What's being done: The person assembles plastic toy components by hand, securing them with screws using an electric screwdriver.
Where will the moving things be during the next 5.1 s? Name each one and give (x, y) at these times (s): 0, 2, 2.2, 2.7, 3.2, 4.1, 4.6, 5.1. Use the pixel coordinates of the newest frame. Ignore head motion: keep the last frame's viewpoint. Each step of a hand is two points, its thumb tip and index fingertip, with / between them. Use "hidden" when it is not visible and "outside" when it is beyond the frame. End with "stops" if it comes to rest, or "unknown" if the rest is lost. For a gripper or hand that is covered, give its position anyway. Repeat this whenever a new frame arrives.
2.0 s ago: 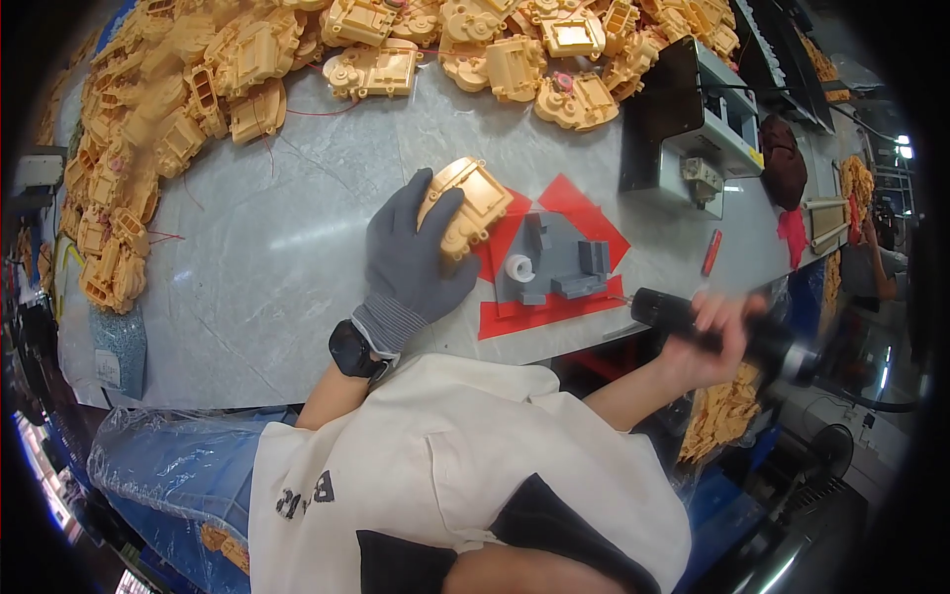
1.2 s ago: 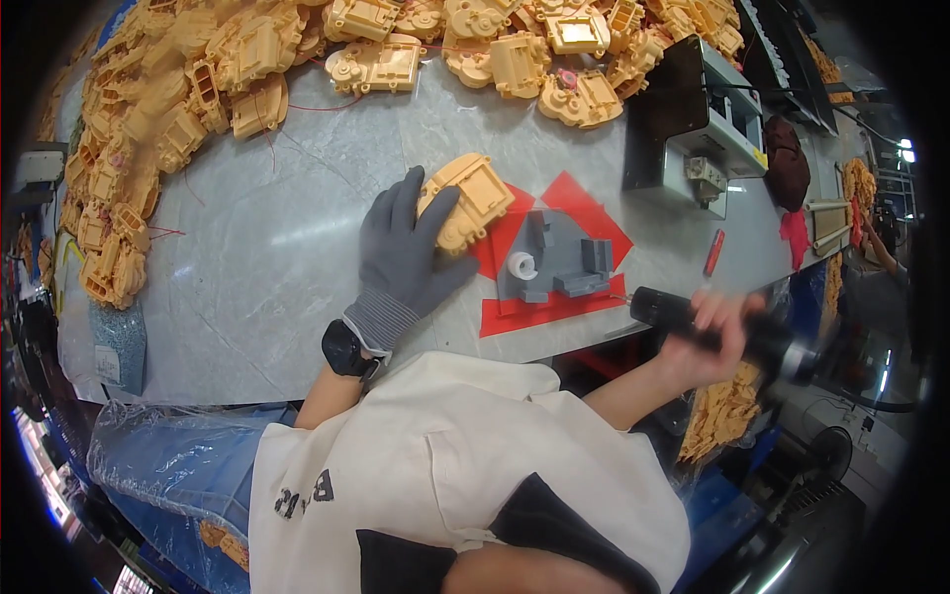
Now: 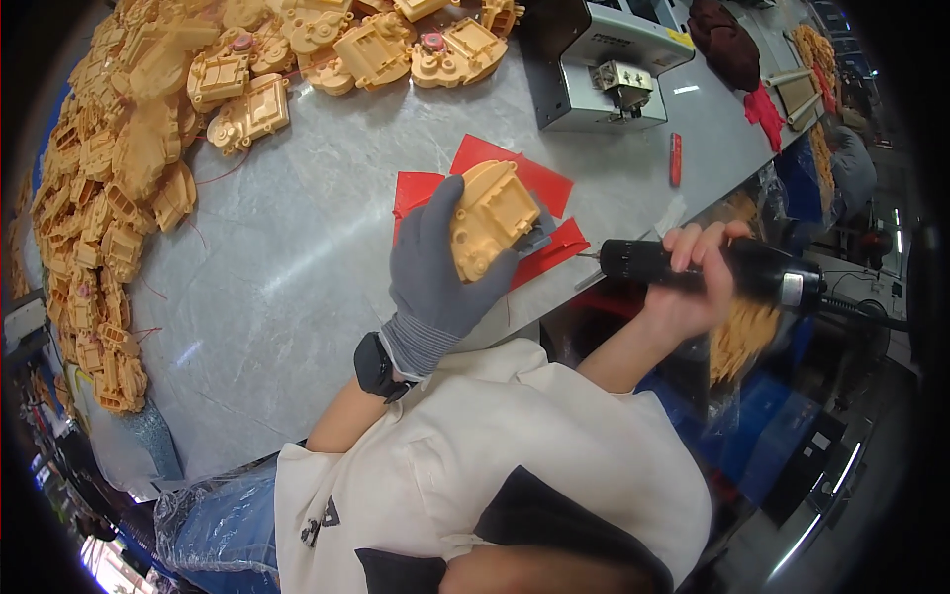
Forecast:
black electric screwdriver: (710, 269) (540, 317) (498, 315) (470, 273) (381, 279) (763, 173) (629, 314) (605, 299)
tan plastic toy housing: (491, 218) (477, 243) (477, 243) (477, 243) (477, 243) (497, 226) (459, 241) (453, 242)
left hand: (501, 257)/(457, 182) (185, 193)/(315, 69) (126, 250)/(225, 78) (133, 228)/(241, 60) (195, 158)/(222, 201) (474, 291)/(444, 198) (483, 293)/(460, 206) (493, 293)/(479, 222)
right hand: (715, 262)/(736, 219) (474, 345)/(499, 293) (405, 358)/(414, 312) (392, 346)/(393, 297) (362, 362)/(333, 305) (718, 152)/(750, 104) (572, 338)/(628, 263) (548, 307)/(601, 235)

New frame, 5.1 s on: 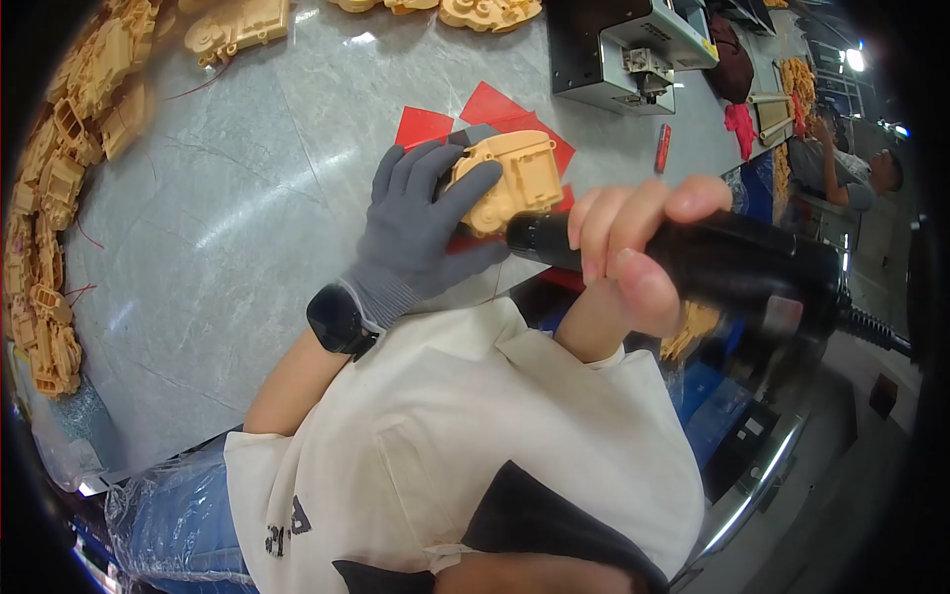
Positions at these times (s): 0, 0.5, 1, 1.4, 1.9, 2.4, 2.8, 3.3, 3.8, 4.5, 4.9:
black electric screwdriver: (686, 260) (679, 258) (685, 262) (685, 251) (689, 290) (699, 290) (702, 283) stops
left hand: (491, 249)/(496, 170) (498, 242)/(495, 170) (491, 255)/(498, 212) (478, 250)/(489, 224) (474, 245)/(475, 228) (468, 252)/(480, 223) (463, 243)/(480, 228) (461, 241)/(479, 222) (459, 240)/(475, 222) unknown
right hand: (623, 262)/(688, 201) (654, 279)/(716, 207) (694, 289)/(743, 222) (717, 275)/(752, 209) (672, 323)/(756, 255) (695, 317)/(770, 246) (698, 303)/(769, 231) (700, 302)/(772, 229) unknown

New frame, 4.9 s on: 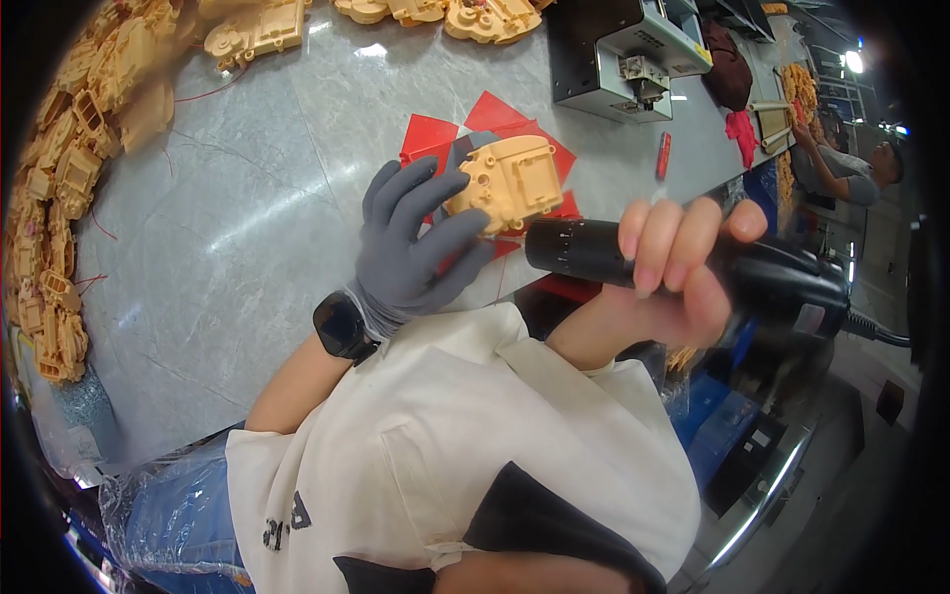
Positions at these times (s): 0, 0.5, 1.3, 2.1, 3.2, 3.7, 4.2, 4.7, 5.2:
black electric screwdriver: (692, 266) (722, 257) (714, 241) (712, 239) (707, 225) (701, 222) (696, 212) (709, 224) (755, 96)
tan plastic toy housing: (505, 183) (508, 184) (519, 164) (519, 163) (518, 161) (519, 162) (523, 165) (519, 175) (507, 188)
left hand: (468, 244)/(480, 215) (474, 250)/(490, 187) (525, 228)/(556, 174) (532, 226)/(554, 172) (534, 225)/(555, 174) (537, 223)/(555, 173) (536, 225)/(557, 176) (524, 220)/(551, 165) (468, 245)/(483, 182)
right hand: (696, 287)/(759, 208) (733, 259)/(778, 208) (701, 231)/(744, 178) (690, 232)/(734, 177) (673, 214)/(717, 164) (657, 212)/(709, 166) (651, 209)/(694, 157) (660, 214)/(722, 157) (742, 62)/(759, 60)

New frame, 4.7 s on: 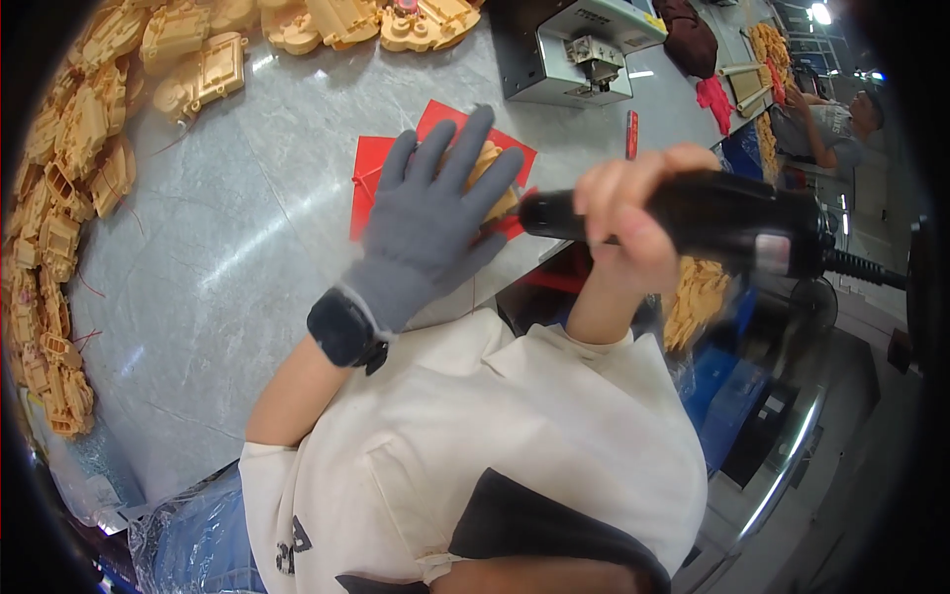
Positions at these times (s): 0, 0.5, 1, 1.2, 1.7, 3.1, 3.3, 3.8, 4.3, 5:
black electric screwdriver: (675, 217) (720, 66) (649, 293) (637, 301) (604, 281) (728, 182) (717, 200) (700, 197) (619, 224) (611, 223)
tan plastic toy housing: (478, 184) (468, 199) (467, 195) (468, 197) (467, 191) stops
left hand: (490, 229)/(508, 170) (439, 259)/(441, 197) (452, 262)/(446, 194) (447, 266)/(447, 194) (454, 260)/(448, 191) (446, 260)/(418, 182) (443, 255)/(409, 176) (435, 253)/(392, 176) (437, 275)/(425, 239) (428, 271)/(431, 242)
right hand: (620, 213)/(683, 141) (702, 32)/(721, 27) (583, 326)/(659, 262) (554, 322)/(638, 272) (506, 289)/(575, 242) (718, 164)/(749, 127) (696, 176)/(719, 159) (684, 174)/(708, 158) (656, 225)/(681, 147) (643, 222)/(666, 149)

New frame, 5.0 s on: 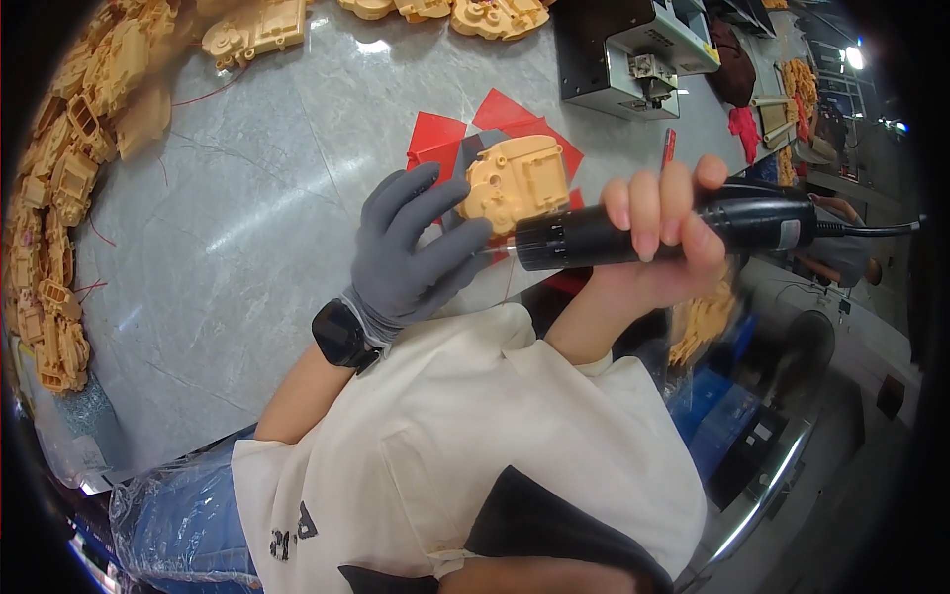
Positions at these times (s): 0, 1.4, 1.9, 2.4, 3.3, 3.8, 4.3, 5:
black electric screwdriver: (668, 227) (671, 238) (726, 197) (706, 157) (671, 122) (741, 257) (714, 178) (729, 241)
left hand: (470, 255)/(483, 225) (478, 253)/(476, 220) (482, 250)/(483, 189) (490, 251)/(486, 192) (488, 255)/(486, 188) (510, 232)/(467, 142) (442, 245)/(373, 177) (448, 254)/(383, 175)
right hand: (696, 230)/(724, 168) (683, 247)/(720, 175) (723, 189)/(770, 124) (654, 141)/(703, 73) (564, 112)/(628, 69) (765, 261)/(798, 225) (565, 142)/(630, 60) (724, 292)/(819, 203)

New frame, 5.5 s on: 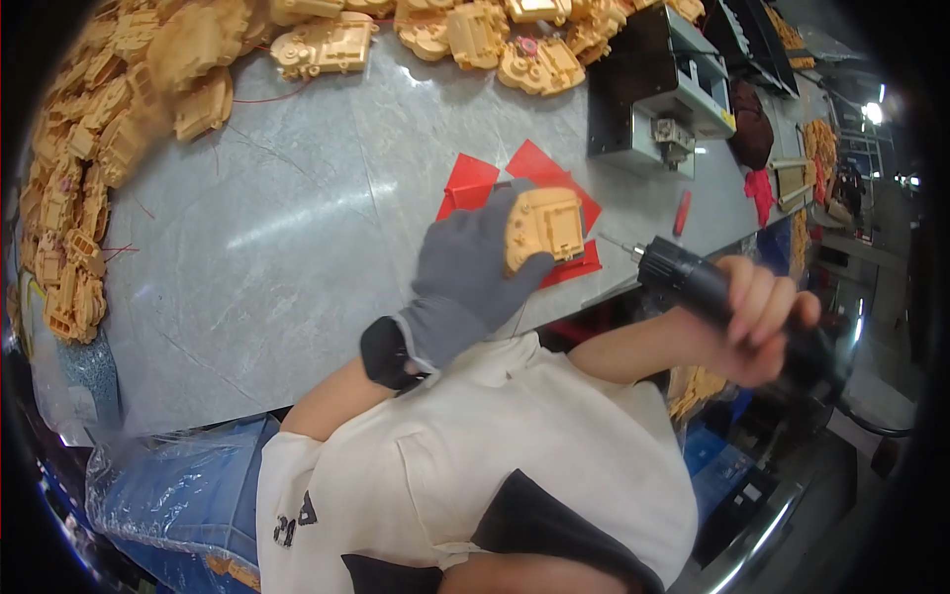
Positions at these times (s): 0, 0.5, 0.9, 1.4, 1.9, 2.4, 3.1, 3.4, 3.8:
black electric screwdriver: (742, 307) (725, 289) (717, 295) (730, 313) (721, 315) (718, 317) (712, 310) (771, 315) (782, 175)
tan plastic toy housing: (543, 229) outside hidden hidden hidden hidden hidden hidden hidden
tan plastic toy housing: hidden (151, 96) (151, 96) (179, 27) (553, 246) (558, 249) (549, 234) stops
right hand: (774, 343)/(807, 310) (750, 297)/(773, 267) (735, 300)/(755, 271) (741, 308)/(766, 276) (735, 311)/(756, 281) (729, 311)/(748, 283) (723, 296)/(739, 274) (777, 293)/(801, 280) (771, 142)/(784, 142)

